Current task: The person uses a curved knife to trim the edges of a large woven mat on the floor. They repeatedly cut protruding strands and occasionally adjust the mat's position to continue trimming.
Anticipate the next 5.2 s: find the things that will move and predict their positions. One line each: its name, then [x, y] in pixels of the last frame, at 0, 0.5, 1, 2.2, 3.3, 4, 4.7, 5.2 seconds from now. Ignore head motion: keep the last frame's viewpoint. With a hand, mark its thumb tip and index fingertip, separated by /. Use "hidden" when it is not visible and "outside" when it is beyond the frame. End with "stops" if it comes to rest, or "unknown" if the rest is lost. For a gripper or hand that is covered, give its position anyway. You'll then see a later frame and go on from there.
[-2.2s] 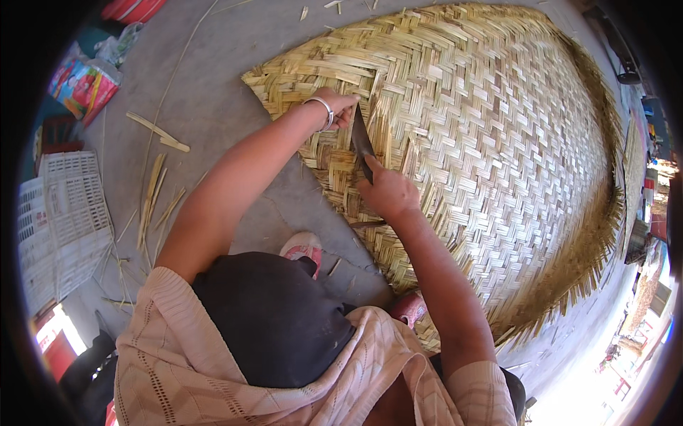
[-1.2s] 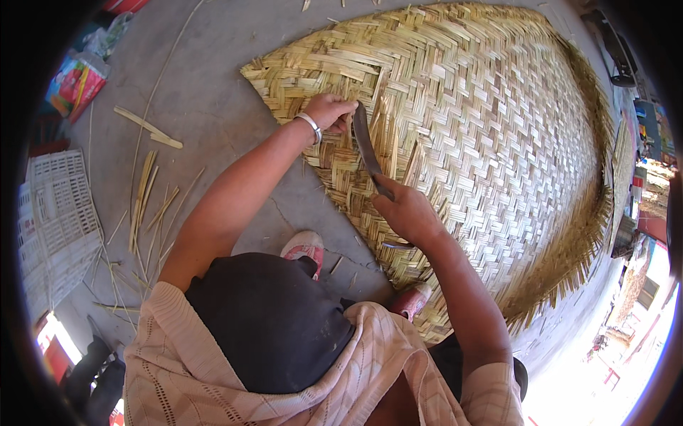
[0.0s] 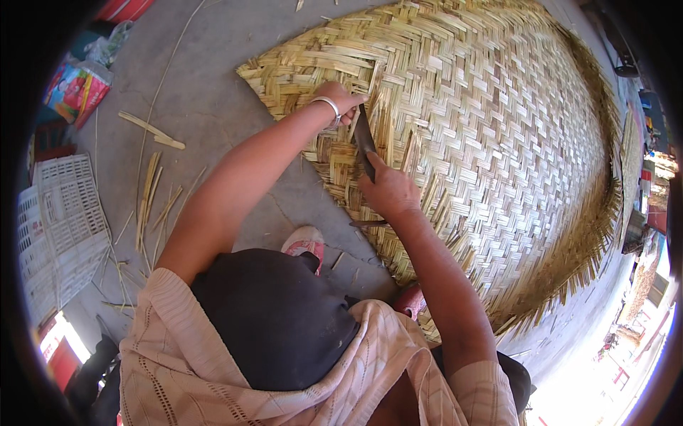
curved knife: [366, 150] [379, 169] [432, 175] [378, 156] [375, 158] [436, 182] [388, 176] [382, 169]
left hand: [365, 102]/[349, 112] [359, 114]/[341, 110] [373, 106]/[368, 113] [356, 105]/[354, 114] [369, 130]/[342, 122] [375, 126]/[372, 127] [368, 135]/[361, 143] [371, 138]/[366, 146]
right hand: [366, 180]/[373, 155] [395, 218]/[396, 189] [445, 225]/[441, 191] [387, 188]/[389, 173] [373, 190]/[381, 161] [447, 231]/[445, 200] [400, 212]/[399, 194] [378, 201]/[386, 174]

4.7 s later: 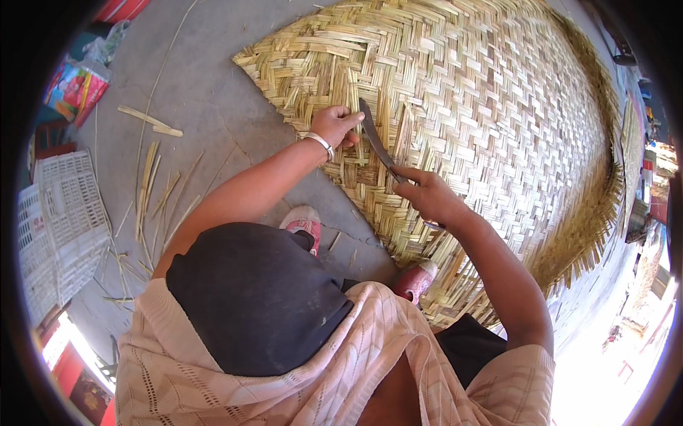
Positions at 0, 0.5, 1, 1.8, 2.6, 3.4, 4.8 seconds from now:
curved knife: [382, 152] [377, 147] [377, 147] [419, 167] [390, 164] [383, 157] [425, 201]
left hand: [362, 115]/[355, 123] [366, 117]/[361, 126] [372, 125]/[356, 131] [377, 116]/[377, 115] [373, 125]/[365, 129] [377, 121]/[368, 130] [374, 124]/[354, 116]
right hand: [396, 186]/[395, 171] [373, 178]/[382, 153] [373, 177]/[382, 150] [444, 228]/[436, 198] [406, 203]/[403, 184] [379, 191]/[386, 166] [447, 261]/[443, 225]

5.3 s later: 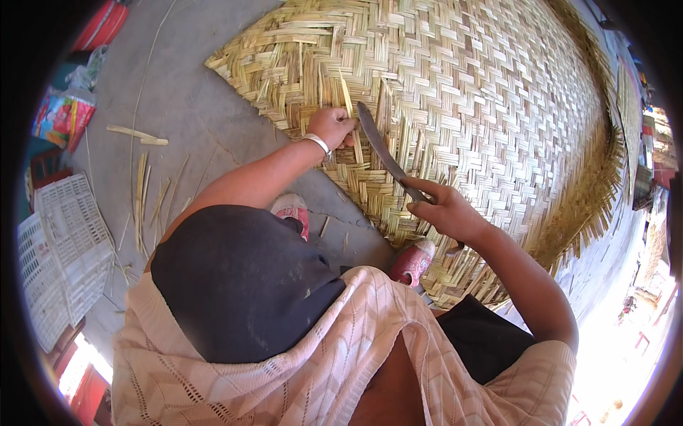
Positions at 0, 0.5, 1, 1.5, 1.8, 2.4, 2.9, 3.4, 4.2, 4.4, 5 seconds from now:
curved knife: [386, 159] [379, 150] [375, 144] [374, 142] [377, 142] [450, 161] [420, 160] [397, 162] [383, 156] stops
left hand: [358, 121]/[351, 129] [358, 105]/[354, 113] [358, 111]/[355, 118] [361, 108]/[355, 120] [367, 134]/[342, 133] [365, 117]/[357, 110] [369, 120]/[361, 119] [360, 112]/[349, 121] [368, 112]/[360, 118] [366, 115]/[358, 119] [366, 119]/[357, 127]
right hand: [412, 207]/[405, 184] [388, 193]/[389, 167] [379, 183]/[383, 152] [381, 182]/[383, 153] [386, 182]/[385, 154] [474, 216]/[463, 186] [445, 213]/[428, 182] [422, 205]/[411, 184] [388, 198]/[390, 169] stops

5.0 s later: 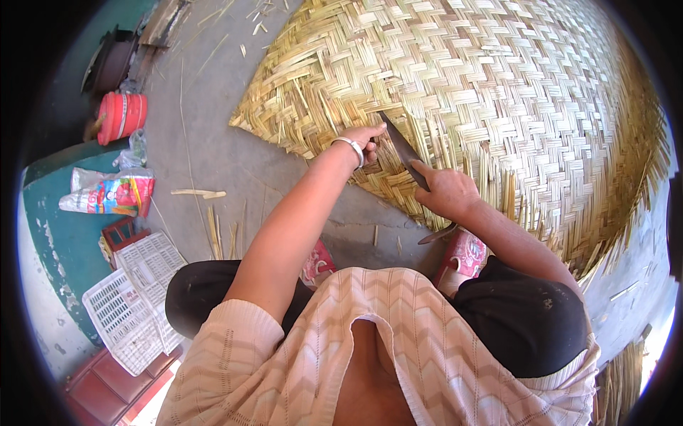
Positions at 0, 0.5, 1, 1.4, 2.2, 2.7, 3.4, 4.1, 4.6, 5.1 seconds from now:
curved knife: [407, 152] [408, 153] [467, 154] [469, 165] [445, 177] [435, 172] [435, 172] [481, 164] [464, 200] [453, 215]
left hand: [384, 123]/[379, 133] [394, 146]/[364, 152] [390, 133]/[366, 142] [420, 140]/[412, 138] [408, 140]/[404, 147] [416, 153]/[406, 158] [415, 158]/[386, 148] [421, 147]/[409, 139] [441, 161]/[435, 167] [436, 163]/[433, 165]
right hand: [420, 192]/[416, 162] [424, 190]/[419, 163] [488, 204]/[480, 167] [485, 208]/[474, 175] [467, 215]/[459, 188] [447, 210]/[441, 177] [447, 208]/[441, 178] [498, 212]/[492, 176] [499, 242]/[478, 213] [496, 256]/[472, 230]

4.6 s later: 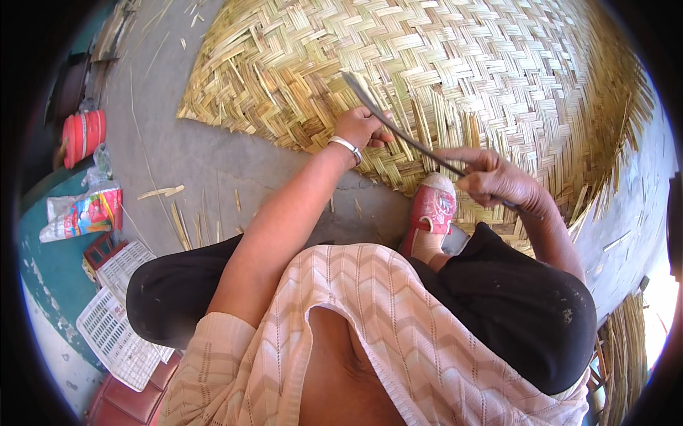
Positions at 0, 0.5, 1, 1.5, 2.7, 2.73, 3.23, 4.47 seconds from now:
curved knife: [414, 145] [404, 163] [403, 159] [401, 154] [409, 139] [409, 138] [406, 132] [242, 38]
left hand: [390, 112]/[386, 120] [385, 115]/[384, 118] [391, 115]/[387, 124] [382, 118]/[387, 124] [382, 113]/[382, 121] [382, 114]/[382, 122] [384, 110]/[381, 124] [392, 148]/[381, 140]
right hand: [462, 187]/[435, 158] [462, 204]/[430, 178] [458, 203]/[431, 176] [468, 201]/[437, 178] [429, 177]/[420, 144] [427, 175]/[418, 142] [425, 170]/[413, 139] [310, 68]/[277, 43]

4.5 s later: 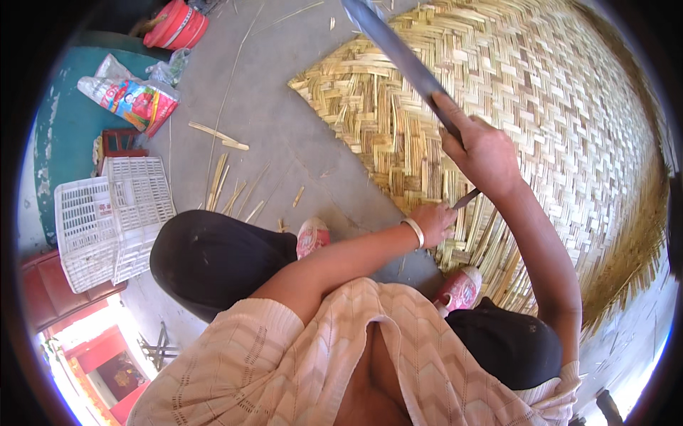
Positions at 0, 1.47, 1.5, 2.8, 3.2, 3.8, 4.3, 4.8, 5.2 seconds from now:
curved knife: [419, 78] [506, 183] [506, 184] [488, 206] [491, 209] [511, 212] [502, 211] [503, 216] [499, 210]
long reed strip: hidden [206, 133] [207, 133] [301, 138] [294, 147] [282, 159] stops
short flat reed strip: hidden hidden hidden hidden hidden [226, 173] [234, 171] [247, 158] [263, 153]
left hand: [450, 232]/[446, 221] [239, 135]/[234, 146] [240, 136]/[235, 147] [339, 161]/[341, 162] [337, 168]/[341, 176] [228, 188]/[229, 186] [231, 167]/[231, 165] [244, 157]/[242, 155] [265, 152]/[261, 148]
right hand: [451, 143]/[443, 106] [523, 238]/[523, 206] [522, 241]/[523, 209] [494, 256]/[497, 229] [504, 259]/[506, 232] [524, 266]/[527, 237] [511, 260]/[515, 233] [507, 265]/[512, 238] [501, 264]/[509, 239]

